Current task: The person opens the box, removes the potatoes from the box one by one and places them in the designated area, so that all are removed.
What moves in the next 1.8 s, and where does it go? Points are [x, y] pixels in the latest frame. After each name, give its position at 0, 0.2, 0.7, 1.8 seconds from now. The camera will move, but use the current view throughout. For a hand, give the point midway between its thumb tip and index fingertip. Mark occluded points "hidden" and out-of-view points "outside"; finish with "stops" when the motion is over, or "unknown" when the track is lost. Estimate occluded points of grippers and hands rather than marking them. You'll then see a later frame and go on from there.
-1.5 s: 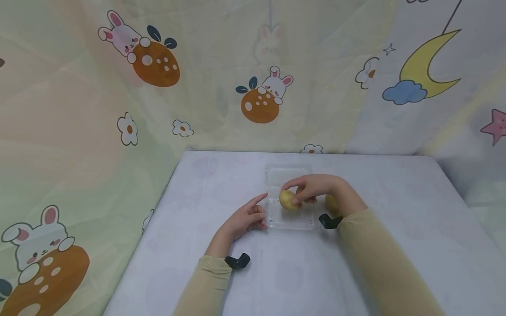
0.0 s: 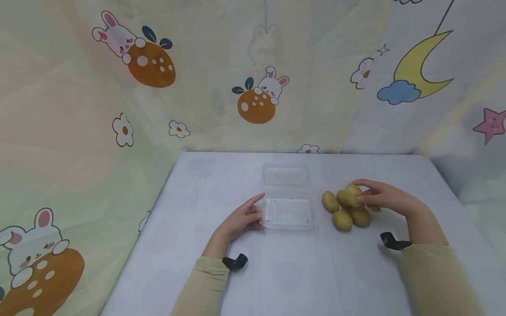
yellow potato: [354, 195] [362, 196] [370, 200] [365, 201]
right hand: [358, 194] [367, 195] [375, 198] [370, 200]

